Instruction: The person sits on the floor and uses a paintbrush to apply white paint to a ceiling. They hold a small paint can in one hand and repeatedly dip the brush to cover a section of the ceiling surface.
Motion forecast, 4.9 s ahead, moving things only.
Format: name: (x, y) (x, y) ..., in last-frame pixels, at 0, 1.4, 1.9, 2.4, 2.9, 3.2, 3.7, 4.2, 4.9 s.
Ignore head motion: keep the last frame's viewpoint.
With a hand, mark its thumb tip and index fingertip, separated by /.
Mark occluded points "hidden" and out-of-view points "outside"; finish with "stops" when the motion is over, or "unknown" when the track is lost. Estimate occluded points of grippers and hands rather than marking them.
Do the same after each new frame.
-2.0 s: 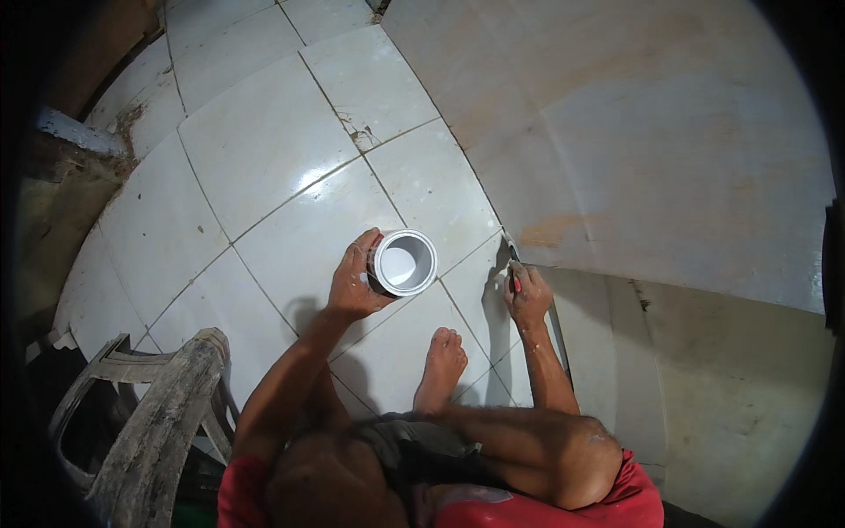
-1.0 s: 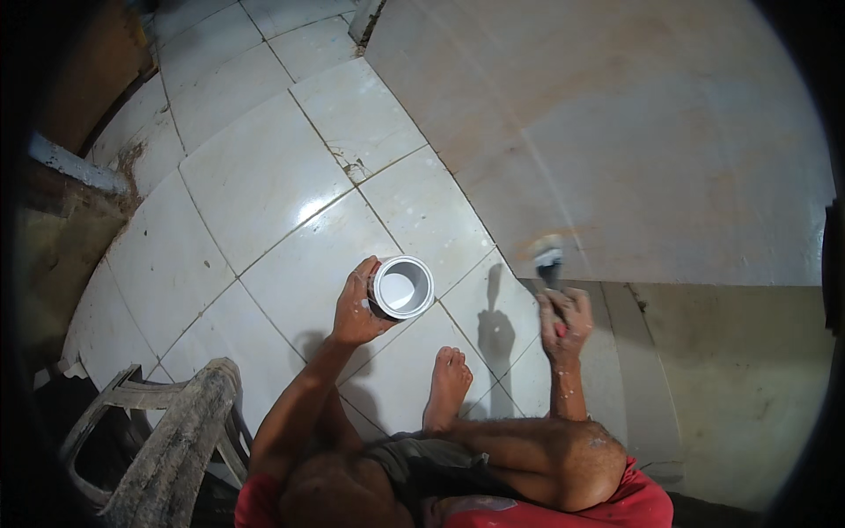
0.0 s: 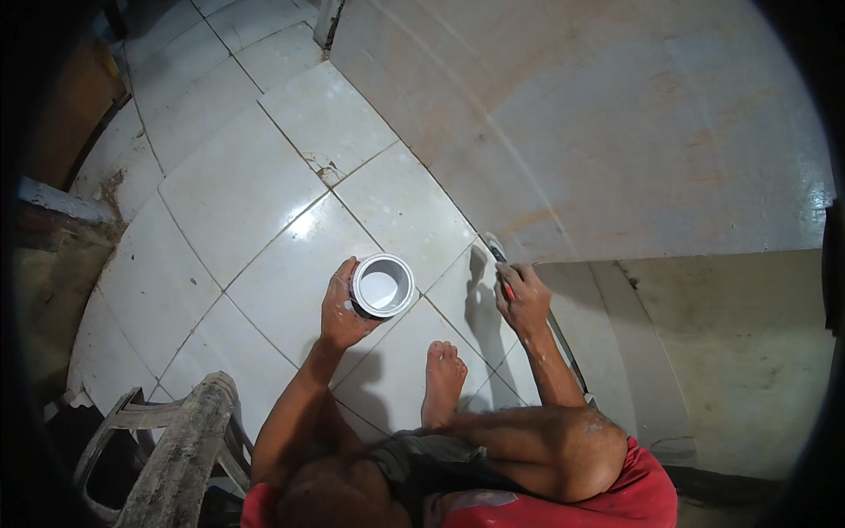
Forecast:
small red and white paint can: (382, 286) (365, 288) stops
paintbrush with red-tipped handle: (500, 264) (570, 254) (511, 262) (595, 253) (532, 274) (551, 271) (611, 264) (572, 245) (540, 275)
left hand: (393, 312)/(351, 259) (383, 313)/(347, 261) (376, 314)/(344, 263) (376, 315)/(344, 263) (379, 312)/(346, 262) (374, 314)/(342, 263) (378, 312)/(345, 261) (383, 313)/(349, 261) (377, 316)/(344, 259)
right hand: (508, 280)/(507, 264) (551, 273)/(557, 258) (503, 281)/(509, 266) (569, 271)/(583, 255) (515, 296)/(522, 281) (541, 286)/(548, 272) (592, 279)/(605, 264) (562, 266)/(573, 244) (536, 292)/(540, 278)

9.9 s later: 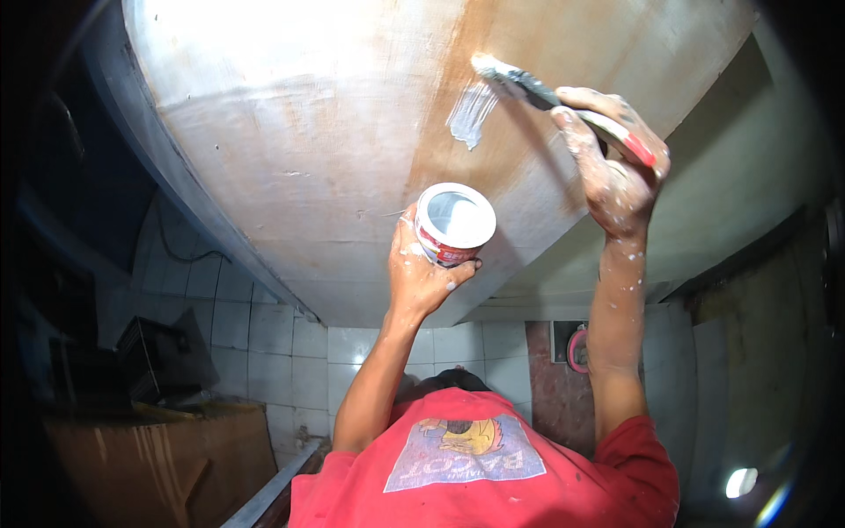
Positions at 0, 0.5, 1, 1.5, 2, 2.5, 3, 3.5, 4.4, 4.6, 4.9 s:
small red and white paint can: (453, 226) (448, 232) (448, 233) (445, 238) (447, 236) (444, 241) (427, 245) (441, 247) (425, 249) stops
paintbrush with red-tipped handle: (560, 106) (552, 99) (524, 111) (503, 104) (582, 24) (587, 33) (479, 204) (486, 181) (474, 204) (507, 112) (457, 191)
left hand: (475, 264)/(425, 204) (473, 266)/(421, 214) (468, 269)/(417, 217) (470, 272)/(420, 222) (472, 271)/(420, 218) (471, 277)/(423, 224) (457, 278)/(414, 232) (465, 278)/(418, 229) (453, 277)/(401, 235) stops
right hand: (554, 115)/(557, 109) (550, 119)/(552, 105) (517, 135)/(518, 119) (492, 137)/(496, 120) (565, 57)/(569, 38) (583, 75)/(583, 43) (487, 217)/(485, 199) (488, 207)/(481, 184) (481, 218)/(473, 202) (507, 142)/(502, 114) (463, 216)/(456, 198)

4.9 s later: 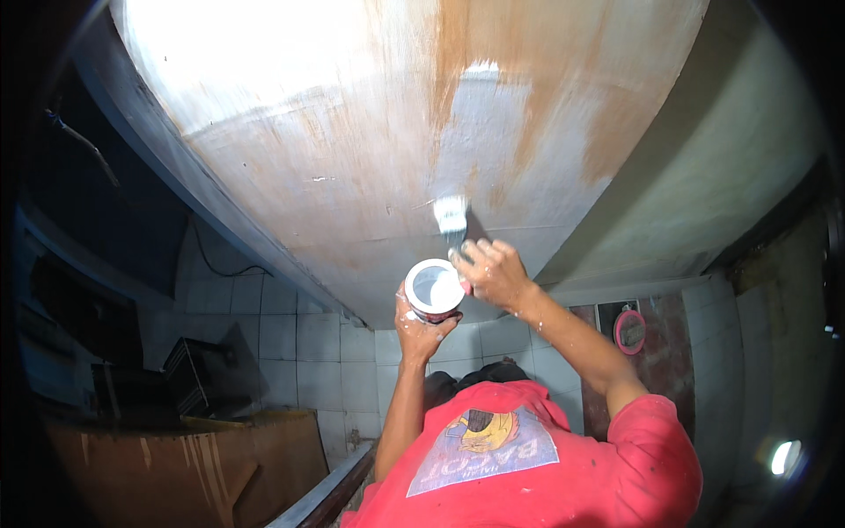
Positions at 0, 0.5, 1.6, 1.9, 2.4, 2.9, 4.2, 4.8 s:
small red and white paint can: (434, 290) (434, 295) (450, 307) (450, 306) (454, 302) (456, 305) (444, 213) (441, 209)
paintbrush with red-tipped handle: (456, 242) (515, 163) (459, 296) (463, 297) (469, 292) (496, 285) outside (450, 14)
left hand: (461, 316)/(414, 279) (458, 320)/(414, 282) (464, 335)/(438, 281) (463, 335)/(436, 281) (465, 330)/(437, 278) (464, 333)/(437, 281) (477, 260)/(421, 199) (475, 248)/(417, 195)
right hand: (462, 264)/(455, 249) (520, 196)/(510, 175) (446, 300)/(463, 298) (450, 303)/(463, 296) (462, 297)/(466, 290) (494, 279)/(500, 282) outside (455, 15)/(450, 3)

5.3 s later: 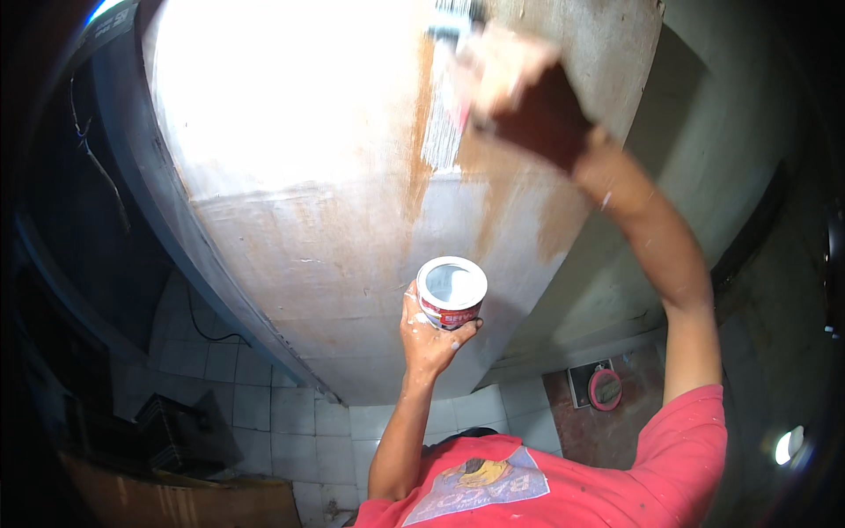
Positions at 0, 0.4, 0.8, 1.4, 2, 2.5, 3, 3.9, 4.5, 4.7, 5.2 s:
small red and white paint can: (450, 292) (445, 289) (443, 289) (445, 289) (446, 299) (441, 306) (444, 306) (446, 314) (455, 324) stops
paintbrush with red-tipped handle: (459, 55) (449, 93) (432, 159) (482, 123) (502, 92) (452, 199) (454, 232) (504, 261) (477, 304) stops
left hand: (480, 322)/(431, 279) (477, 319)/(423, 278) (475, 318)/(422, 277) (475, 318)/(422, 279) (476, 324)/(422, 287) (471, 331)/(416, 297) (475, 332)/(418, 295) (470, 342)/(424, 298) (472, 356)/(437, 300) stops
right hand: (470, 86)/(470, 64) (460, 111)/(458, 94) (434, 193)/(440, 174) (483, 148)/(474, 129) (496, 110)/(489, 95) (460, 216)/(457, 204) (463, 252)/(455, 238) (508, 276)/(507, 262) (468, 309)/(480, 308) (470, 306)/(475, 303) (471, 309)/(471, 304)

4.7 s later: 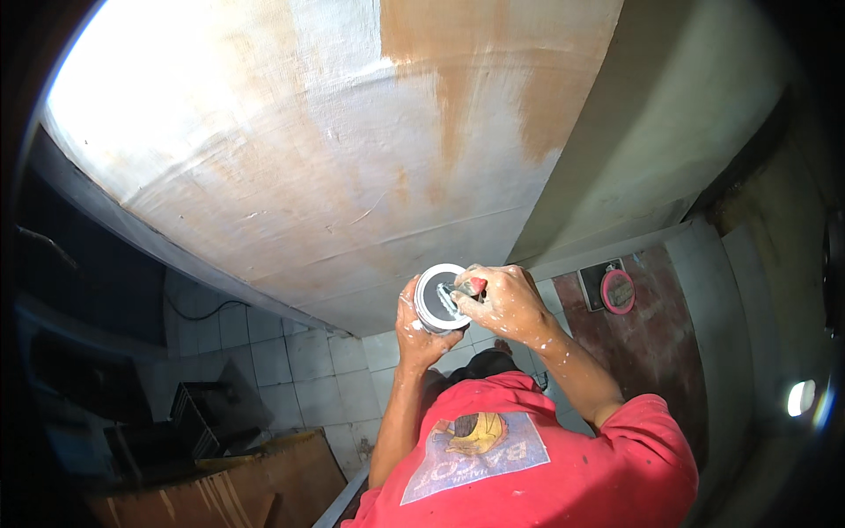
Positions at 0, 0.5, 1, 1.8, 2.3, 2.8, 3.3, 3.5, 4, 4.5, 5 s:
small red and white paint can: (444, 298) (443, 298) (447, 298) (448, 290) (488, 249) (543, 161) (528, 168) (518, 194) (505, 205) stops
paintbrush with red-tipped handle: (462, 290) (463, 299) (494, 281) (489, 317) (551, 270) (622, 150) (569, 101) (564, 135) outside outside outside
left hand: (462, 327)/(421, 278) (463, 325)/(421, 277) (462, 325)/(423, 277) (465, 316)/(427, 271) (508, 282)/(470, 231) (571, 200)/(521, 144) (559, 200)/(510, 156) (549, 220)/(502, 183) (533, 229)/(492, 198) stops
right hand: (456, 297)/(460, 287) (456, 308)/(457, 297) (490, 278)/(498, 277) (484, 328)/(487, 316) (545, 274)/(549, 264) (628, 163)/(625, 145) (578, 129)/(568, 103) (574, 145)/(565, 129) (557, 23)/(547, 1) outside outside

